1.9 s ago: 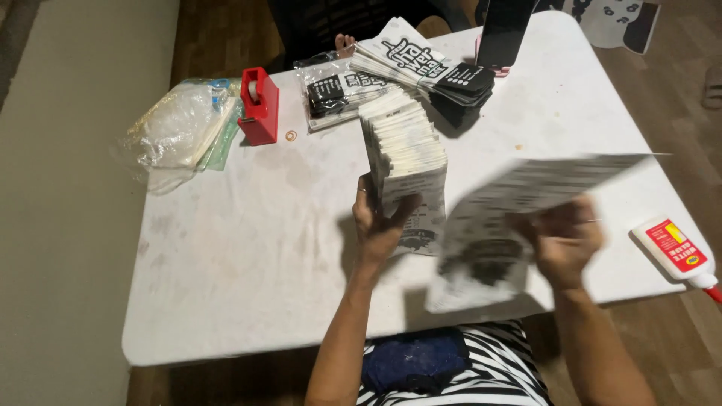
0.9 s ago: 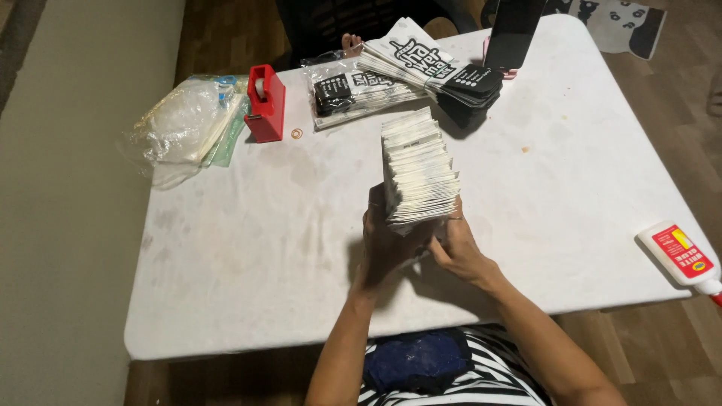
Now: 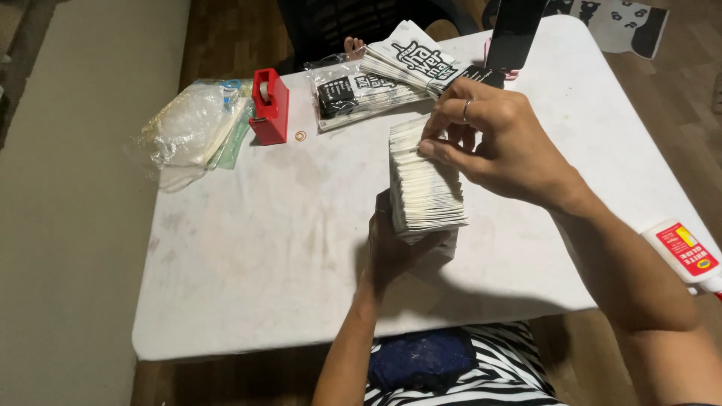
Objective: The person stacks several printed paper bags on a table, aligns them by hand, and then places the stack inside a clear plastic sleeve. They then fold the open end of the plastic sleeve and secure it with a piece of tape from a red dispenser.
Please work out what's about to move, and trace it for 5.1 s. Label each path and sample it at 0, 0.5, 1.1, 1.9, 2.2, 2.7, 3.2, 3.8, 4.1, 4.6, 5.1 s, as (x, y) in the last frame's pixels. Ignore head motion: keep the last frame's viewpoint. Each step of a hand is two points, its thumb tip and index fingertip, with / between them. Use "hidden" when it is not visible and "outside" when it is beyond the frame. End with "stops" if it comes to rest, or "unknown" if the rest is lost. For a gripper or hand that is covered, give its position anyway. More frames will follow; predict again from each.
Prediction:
stack of white printed paper bags: (428, 189) (426, 180) (425, 173) (428, 185) (423, 186) (422, 217) (446, 234) (453, 226) (449, 226) (450, 197) (440, 188)
left hand: (445, 233)/(400, 187) (443, 232)/(393, 179) (445, 235)/(396, 174) (427, 218)/(406, 209) (433, 219)/(409, 206) (382, 242)/(355, 181) (409, 270)/(402, 203) (401, 262)/(394, 212) (397, 266)/(396, 215) (407, 222)/(404, 179) (439, 229)/(412, 207)
right hand: (419, 151)/(426, 139) (453, 128)/(454, 124) (454, 259)/(435, 164) (442, 232)/(427, 233) (443, 229)/(439, 219) (480, 227)/(472, 218) (463, 234)/(453, 228) (464, 269)/(449, 190) (443, 241)/(425, 207) (439, 220)/(448, 202) (439, 232)/(434, 220)

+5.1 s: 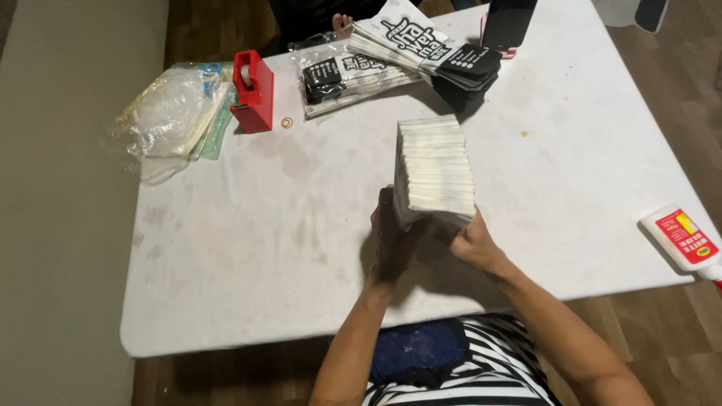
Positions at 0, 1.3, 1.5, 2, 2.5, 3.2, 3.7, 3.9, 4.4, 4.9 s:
left hand: (433, 221)/(405, 199) (436, 213)/(432, 198) (441, 209)/(440, 199) (437, 205)/(440, 196) (428, 201)/(436, 201) (421, 202)/(423, 201) (396, 196)/(400, 184) (413, 193)/(414, 179) (423, 213)/(406, 180) (446, 218)/(390, 164)
right hand: (434, 224)/(428, 212) (448, 227)/(452, 199) (446, 231)/(452, 201) (448, 227)/(450, 197) (445, 223)/(449, 193) (440, 211)/(443, 188) (480, 193)/(479, 165) (453, 189)/(450, 166) (445, 221)/(435, 208) (430, 229)/(468, 159)

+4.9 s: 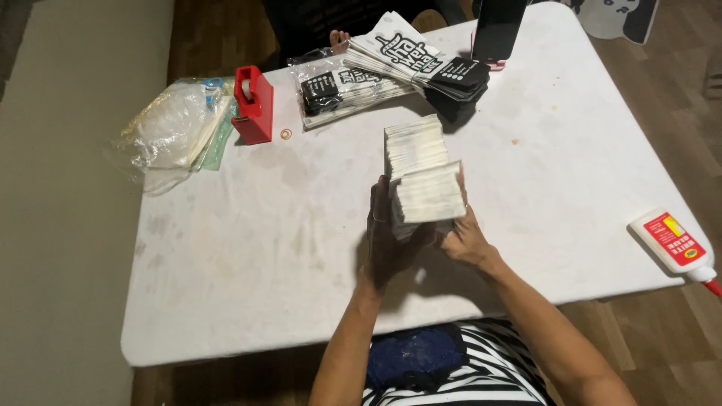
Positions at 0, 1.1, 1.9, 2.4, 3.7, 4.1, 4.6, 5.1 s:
stack of white printed paper bags: (424, 180) (421, 177) (372, 213) (433, 223) (423, 204) stops
banded bundle of black-and-white paper bags: (420, 64) (420, 64) (420, 64) (420, 64) (420, 64) (420, 64) (403, 51) (429, 43)
plastic-wrapped pack of black-and-white bags: (347, 86) (347, 86) (347, 86) (347, 86) (347, 86) (347, 86) (352, 80) (374, 81)
left hand: (438, 220)/(384, 169) (423, 212)/(376, 169) (398, 235)/(378, 214) (366, 231)/(342, 208) (381, 203)/(382, 178) (383, 204)/(373, 171) (367, 130)/(334, 64) (377, 115)/(351, 65)
right hand: (424, 232)/(458, 164) (428, 214)/(416, 193) (416, 247)/(411, 212) (462, 224)/(448, 212) (413, 225)/(425, 174) (439, 230)/(457, 165) (409, 104)/(428, 39) (432, 67)/(449, 30)

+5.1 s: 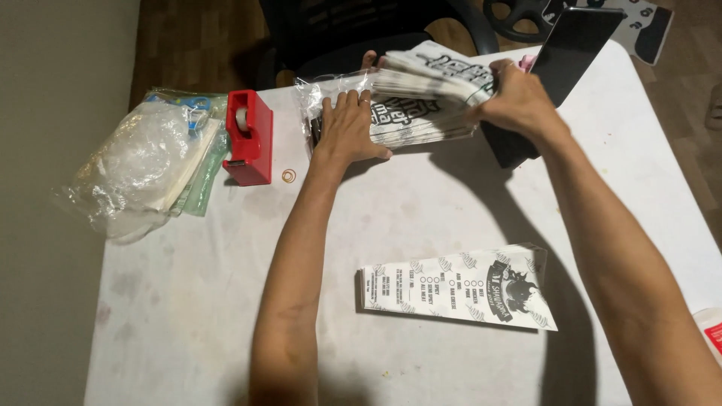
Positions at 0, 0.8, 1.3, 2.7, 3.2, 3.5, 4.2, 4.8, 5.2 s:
banded bundle of black-and-white paper bags: (468, 90) (432, 93) (420, 190) (397, 134) (387, 120) stops
plastic-wrapped pack of black-and-white bags: (389, 115) (401, 198) (405, 222) (393, 160) (386, 161) stops
clear plastic sleeve with white printed bags: hidden (328, 138) (372, 129) (474, 46) (448, 192) (318, 307) (302, 359) (330, 400) (329, 382)
left hand: (391, 156)/(364, 94) (379, 230)/(357, 204) (383, 237)/(415, 176) (381, 154)/(410, 87) (342, 164)/(364, 141) (302, 373)/(259, 316) (235, 367)/(212, 342) (261, 394)/(238, 373) (281, 383)/(255, 370)
right hand: (470, 120)/(491, 73) (459, 138)/(462, 57) (413, 185)/(421, 142) (509, 86)/(537, 30) (525, 258)/(537, 229) (402, 389)/(392, 315) (378, 381)/(371, 377) (430, 402)/(437, 336) (404, 384)/(415, 329)

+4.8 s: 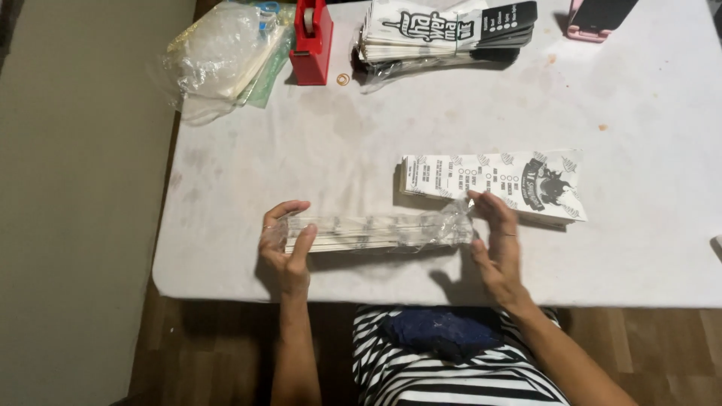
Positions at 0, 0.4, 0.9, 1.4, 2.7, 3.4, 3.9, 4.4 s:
stack of white printed paper bags: (490, 184) (490, 184) (490, 184) (490, 184) (481, 185) (499, 177) (511, 175) (505, 179)
clear plastic sleeve with white printed bags: (378, 232) (376, 226) (381, 225) (338, 249) (320, 239) stops
left hand: (319, 224)/(300, 207) (335, 220)/(314, 208) (318, 214)/(316, 216) (276, 194)/(273, 214) (431, 181)/(402, 159) (437, 181)/(429, 134) (442, 205)/(456, 147) (433, 195)/(444, 160)
right hand: (467, 240)/(479, 193) (440, 244)/(456, 197) (444, 219)/(450, 221) (415, 221)/(426, 203) (473, 188)/(478, 160) (498, 171)/(500, 163) (501, 179)/(491, 162) (539, 182)/(552, 160)

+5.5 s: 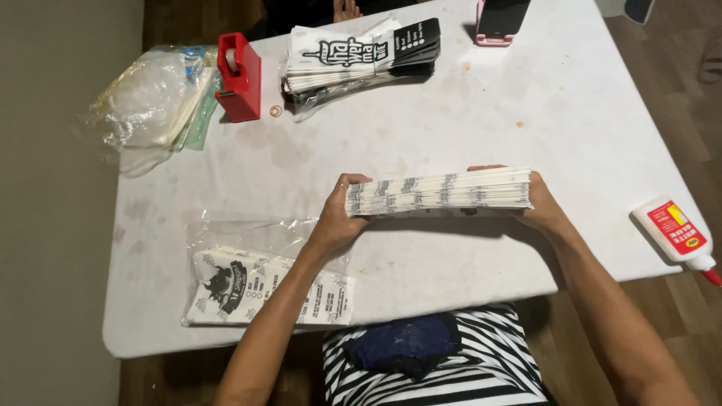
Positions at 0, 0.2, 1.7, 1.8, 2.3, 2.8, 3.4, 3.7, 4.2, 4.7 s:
stack of white printed paper bags: (440, 193) (440, 194) (459, 191) (460, 196) (463, 221) (449, 239) (411, 242) (377, 233) (312, 225) (271, 224)
clear plastic sleeve with white printed bags: (269, 277) (269, 277) (269, 277) (269, 277) (269, 277) (264, 278) (250, 276) (244, 273) (250, 270) (239, 265)
left hand: (375, 221)/(366, 187) (373, 213)/(366, 192) (380, 193)/(369, 182) (374, 197)/(367, 183) (371, 222)/(354, 201) (317, 252)/(313, 235) (326, 239)/(322, 217) (341, 224)/(333, 210) (350, 211)/(337, 202) (340, 211)/(336, 205)
right hand: (474, 211)/(476, 191) (493, 209)/(494, 196) (516, 190)/(546, 190) (521, 194)/(537, 200) (533, 221)/(536, 204) (508, 239)/(513, 225) (465, 243)/(460, 217) (433, 240)/(435, 223) (376, 229)/(374, 214) (336, 223)/(336, 214)

